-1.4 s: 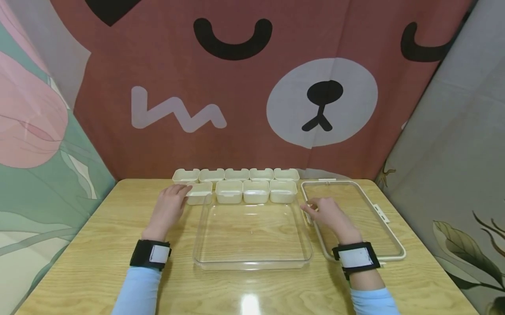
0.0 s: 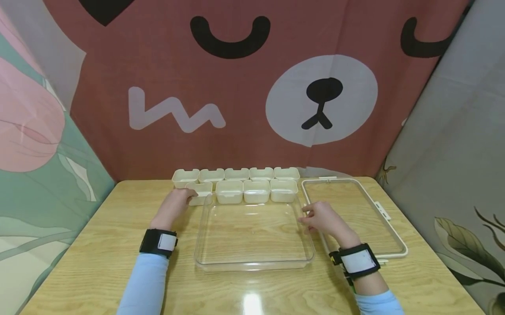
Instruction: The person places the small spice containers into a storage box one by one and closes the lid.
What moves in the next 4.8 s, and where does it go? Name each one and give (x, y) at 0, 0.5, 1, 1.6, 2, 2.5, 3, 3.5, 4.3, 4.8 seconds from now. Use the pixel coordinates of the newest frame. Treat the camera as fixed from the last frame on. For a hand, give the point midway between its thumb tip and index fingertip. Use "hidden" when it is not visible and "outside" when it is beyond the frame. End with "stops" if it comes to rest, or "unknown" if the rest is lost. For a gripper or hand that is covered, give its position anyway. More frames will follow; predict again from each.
small cream spice container: (199, 193) (199, 193) (199, 194) (198, 194) (198, 194) (197, 190) (196, 182) (201, 180) (213, 189) (217, 196)
left hand: (196, 198) (195, 198) (195, 198) (195, 198) (194, 197) (192, 192) (191, 187) (198, 187) (209, 199) (211, 205)

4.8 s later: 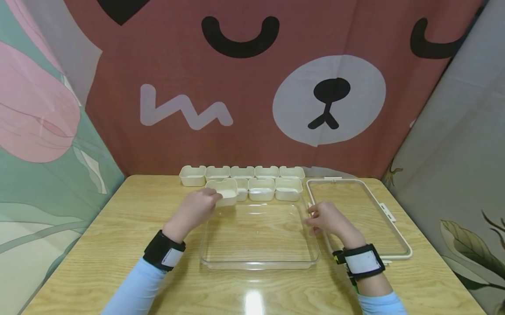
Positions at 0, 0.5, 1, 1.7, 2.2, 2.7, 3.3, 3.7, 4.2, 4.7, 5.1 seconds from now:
small cream spice container: (223, 192) (228, 198) (230, 202) (228, 205) stops
left hand: (217, 201) (222, 207) (225, 210) stops

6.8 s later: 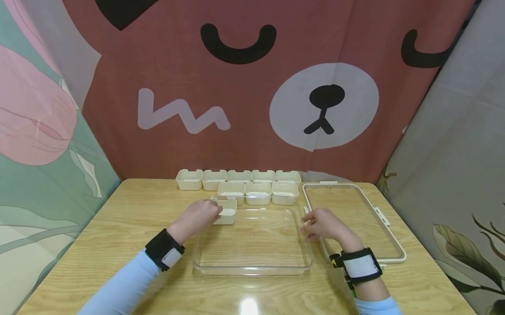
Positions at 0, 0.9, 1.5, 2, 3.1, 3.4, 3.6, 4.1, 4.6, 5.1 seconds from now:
left hand: (221, 217) (222, 215) (220, 196) (221, 188) (221, 192) (222, 196) stops

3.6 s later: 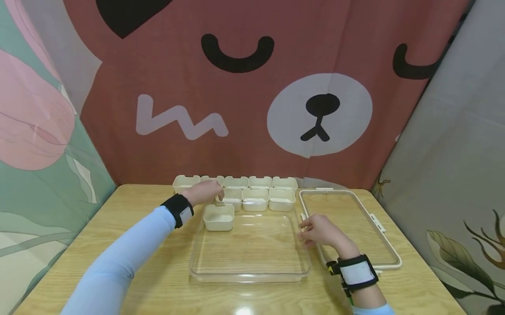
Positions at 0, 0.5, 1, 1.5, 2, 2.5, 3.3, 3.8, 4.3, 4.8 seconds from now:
small cream spice container: (229, 199) (229, 198) (229, 198) (229, 197) (229, 197) (229, 194) (228, 186) (234, 185) (241, 188) (248, 191)
left hand: (221, 201) (221, 201) (218, 200) (220, 201) (220, 201) (215, 196) (215, 189) (222, 190) (229, 193) (231, 195)

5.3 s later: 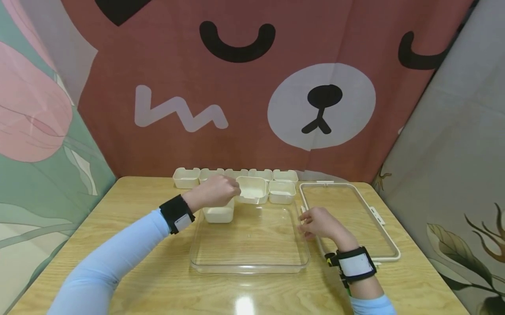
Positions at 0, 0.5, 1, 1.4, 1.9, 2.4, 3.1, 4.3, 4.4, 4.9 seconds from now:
small cream spice container: (252, 190) (253, 194) (255, 199) (252, 203) (251, 207) stops
left hand: (234, 194) (236, 197) (237, 202) (235, 205) (235, 209) (232, 210) (232, 211) (237, 214) stops

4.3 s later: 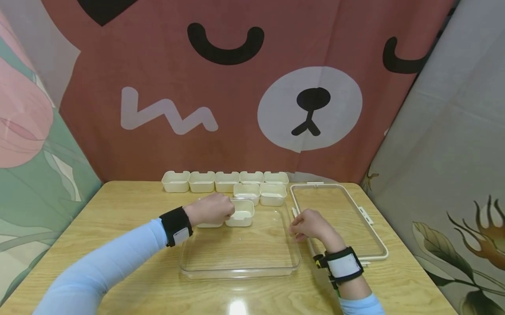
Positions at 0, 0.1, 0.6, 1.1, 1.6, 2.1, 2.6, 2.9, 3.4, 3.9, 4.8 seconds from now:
left hand: (228, 217) (229, 216) (228, 216) (229, 217) (229, 217) (234, 201) (234, 192) (235, 191) (238, 192) (238, 195) (235, 195)

